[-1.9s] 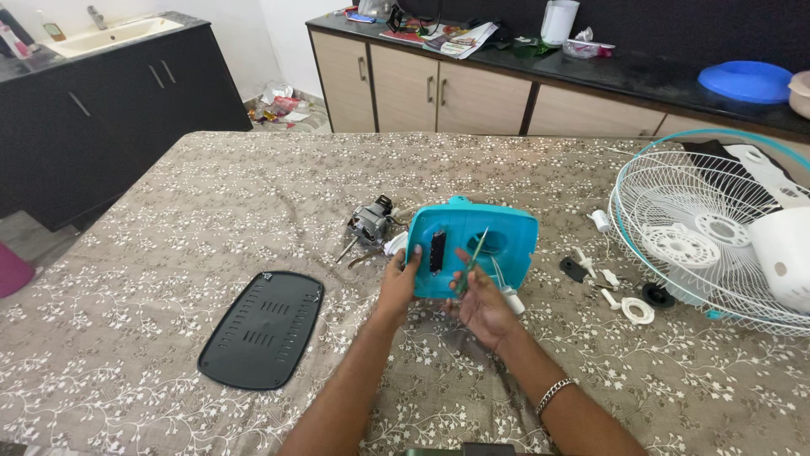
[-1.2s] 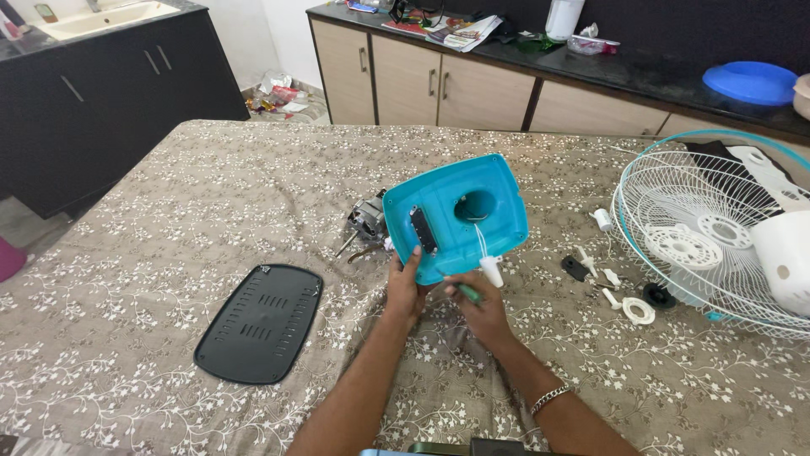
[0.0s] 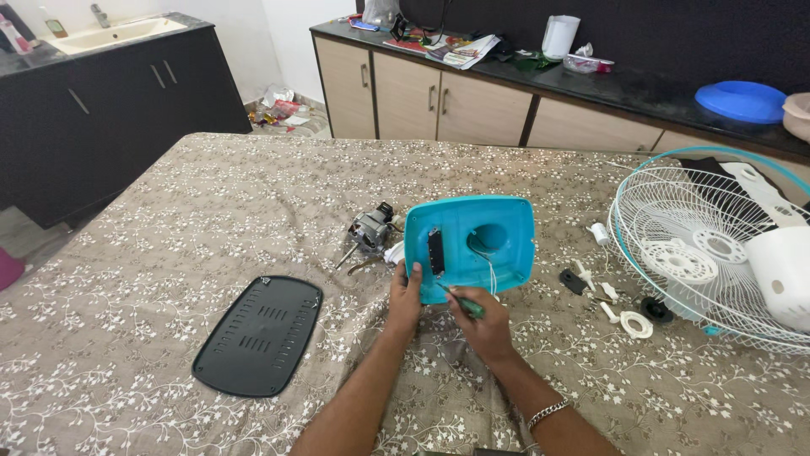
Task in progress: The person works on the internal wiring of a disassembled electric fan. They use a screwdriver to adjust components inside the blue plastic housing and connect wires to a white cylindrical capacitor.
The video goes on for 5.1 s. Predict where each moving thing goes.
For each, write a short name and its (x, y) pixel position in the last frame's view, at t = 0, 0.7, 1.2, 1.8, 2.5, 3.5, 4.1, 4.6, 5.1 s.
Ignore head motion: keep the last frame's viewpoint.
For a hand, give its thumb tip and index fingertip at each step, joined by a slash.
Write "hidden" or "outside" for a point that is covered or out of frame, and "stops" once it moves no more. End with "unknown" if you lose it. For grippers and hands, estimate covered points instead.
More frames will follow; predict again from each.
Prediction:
green-handled screwdriver: (463, 301) (457, 305) (452, 294) (442, 289) (448, 296) (442, 293) (443, 311) stops
left hand: (416, 265)/(421, 260) (418, 266)/(425, 263) (420, 268)/(425, 263) (405, 261)/(403, 254) (411, 262)/(420, 260) (409, 262)/(416, 255) (416, 264)/(408, 259) (431, 282)/(388, 243) (435, 306)/(434, 282)
right hand: (449, 300)/(453, 290) (444, 304)/(451, 289) (448, 311)/(451, 291) (449, 316)/(438, 303) (449, 313)/(438, 303) (450, 322)/(441, 310) (436, 332)/(429, 325) stops

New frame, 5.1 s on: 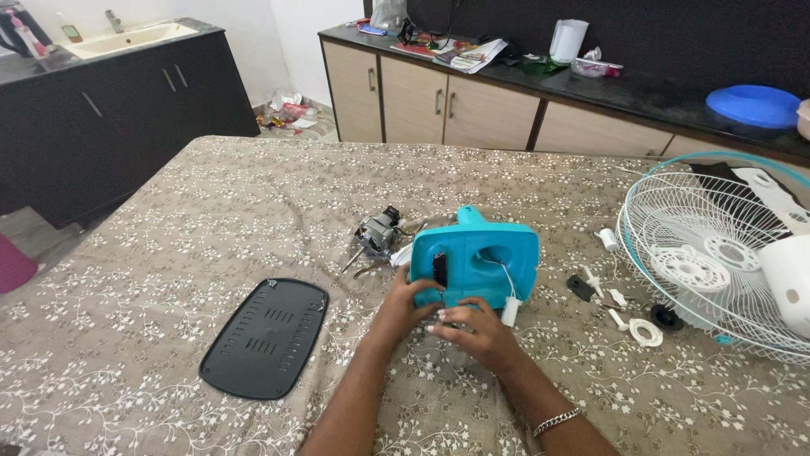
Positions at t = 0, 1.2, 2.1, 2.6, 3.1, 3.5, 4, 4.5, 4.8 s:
green-handled screwdriver: (447, 315) (446, 316) (445, 312) (444, 312) (449, 326) (461, 320) (463, 326) stops
left hand: (439, 310)/(439, 287) (437, 305)/(442, 291) (437, 305)/(442, 291) (437, 304)/(442, 289) (438, 303)/(442, 291) (440, 303)/(438, 291) (368, 274)/(365, 268) (317, 302)/(312, 297) (316, 291)/(310, 289)
right hand: (446, 338)/(433, 331) (447, 339)/(435, 331) (449, 335)/(438, 327) (450, 339)/(435, 334) (448, 343)/(434, 337) (459, 322)/(462, 310) (451, 329)/(450, 318) (448, 330)/(446, 307) (445, 332)/(441, 315)

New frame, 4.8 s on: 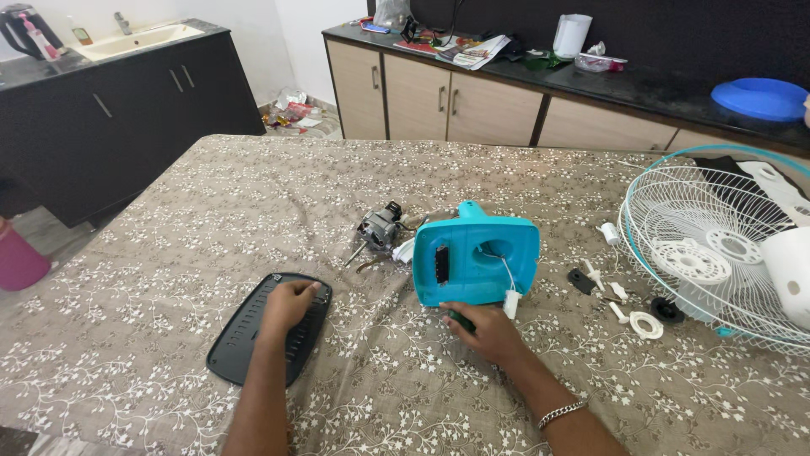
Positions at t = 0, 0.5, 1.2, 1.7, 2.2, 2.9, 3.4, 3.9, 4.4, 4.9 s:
green-handled screwdriver: (461, 319) (455, 319) (465, 325) (465, 325) (465, 325) (504, 305) (560, 315) (556, 318) stops
black push-button switch block: (442, 263) (442, 263) (443, 262) (445, 275) (569, 306) (577, 313) stops
white cylindrical capacitor with wires: (511, 303) (511, 303) (511, 303) (511, 303) (511, 303) (511, 303) (513, 305) (491, 300) (501, 314) (506, 315)
left hand: (319, 283)/(314, 282) (399, 262)/(390, 245) (411, 257)/(429, 262) (398, 255)/(415, 251) (444, 277)/(430, 274) (496, 322)/(495, 308) (518, 325)/(516, 287) (506, 313)/(490, 289) (478, 278)/(479, 263) (482, 272)/(480, 262)
right hand: (446, 323)/(443, 307) (440, 325)/(447, 301) (430, 274)/(457, 251) (431, 284)/(451, 274) (558, 321)/(584, 307) (531, 323)/(526, 314) (548, 321)/(564, 322) (516, 274)/(508, 277) (498, 276)/(492, 272) (490, 283)/(489, 277)

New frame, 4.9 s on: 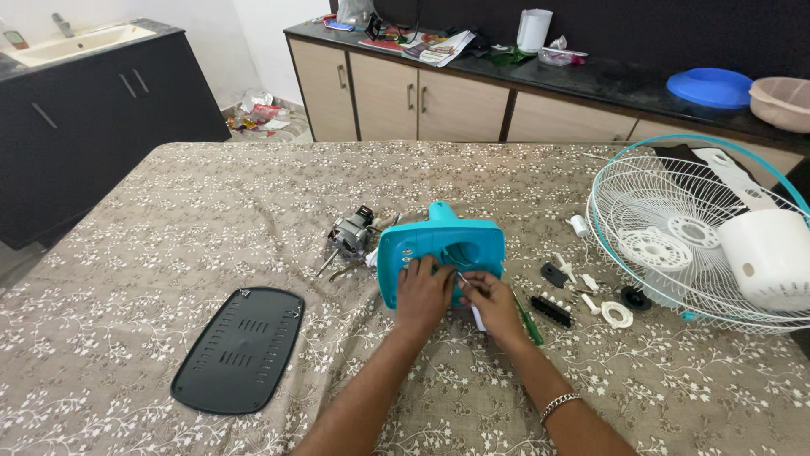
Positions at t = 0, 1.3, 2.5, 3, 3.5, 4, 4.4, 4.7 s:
white cylindrical capacitor with wires: (480, 318) (473, 313) (475, 323) (469, 318) (460, 318) (435, 332) (428, 326) (440, 332)
left hand: (453, 277)/(450, 267) (446, 273)/(446, 262) (449, 275)/(457, 264) (447, 290)/(451, 277) (440, 290)/(445, 288) (432, 290)/(432, 289) (433, 286)/(434, 283) (458, 298)/(458, 283)
right hand: (462, 286)/(461, 280) (472, 273)/(461, 274) (471, 279)/(466, 283) (458, 289)/(457, 283) (457, 296)/(465, 295) (453, 288)/(443, 291) (506, 296)/(528, 292) (520, 321)/(529, 309)

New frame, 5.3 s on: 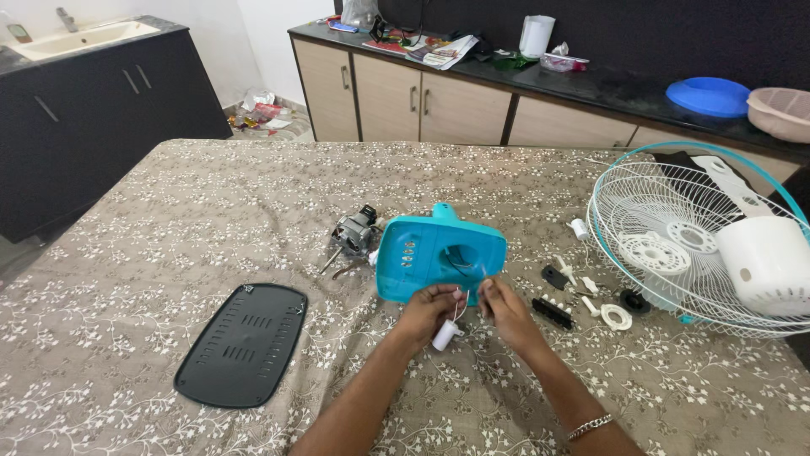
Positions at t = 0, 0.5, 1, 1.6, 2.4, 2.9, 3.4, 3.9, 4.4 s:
green-handled screwdriver: (486, 281) (449, 293) (452, 294) (451, 294) (450, 295) (470, 275) (452, 297) stops
left hand: (455, 293)/(458, 289) (439, 288)/(444, 280) (440, 291)/(445, 282) (442, 292)/(446, 284) (442, 292)/(445, 284) (451, 300)/(453, 292) (442, 290)/(443, 281) (445, 293)/(449, 285) (449, 296)/(449, 284)
right hand: (488, 284)/(478, 297) (452, 294)/(443, 300) (452, 298)/(443, 298) (454, 299)/(444, 302) (451, 300)/(442, 302) (473, 282)/(461, 288) (456, 296)/(447, 304) stops

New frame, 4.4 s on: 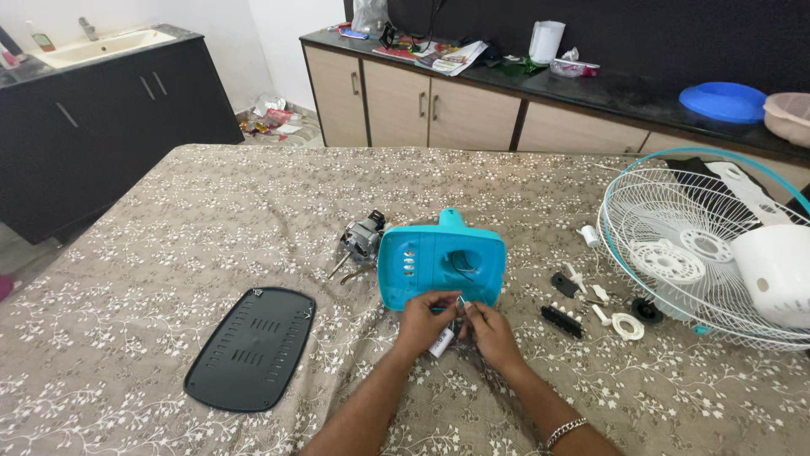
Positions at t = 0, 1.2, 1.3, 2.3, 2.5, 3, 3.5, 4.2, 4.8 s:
green-handled screwdriver: (463, 305) (461, 305) (462, 306) (487, 317) (486, 316) (486, 316) hidden hidden hidden
left hand: (458, 306)/(458, 294) (453, 305)/(456, 297) (455, 306)/(458, 298) (443, 295)/(438, 283) (445, 293)/(437, 281) (468, 314)/(466, 301) (463, 306)/(464, 306) (457, 306)/(462, 303) (453, 299)/(455, 289)
right hand: (468, 308)/(457, 314) (466, 310)/(457, 318) (467, 310)/(458, 317) (466, 310)/(481, 311) (465, 312)/(486, 319) (469, 310)/(488, 324) (461, 325)/(468, 325) (461, 316)/(471, 320) (476, 308)/(469, 319)

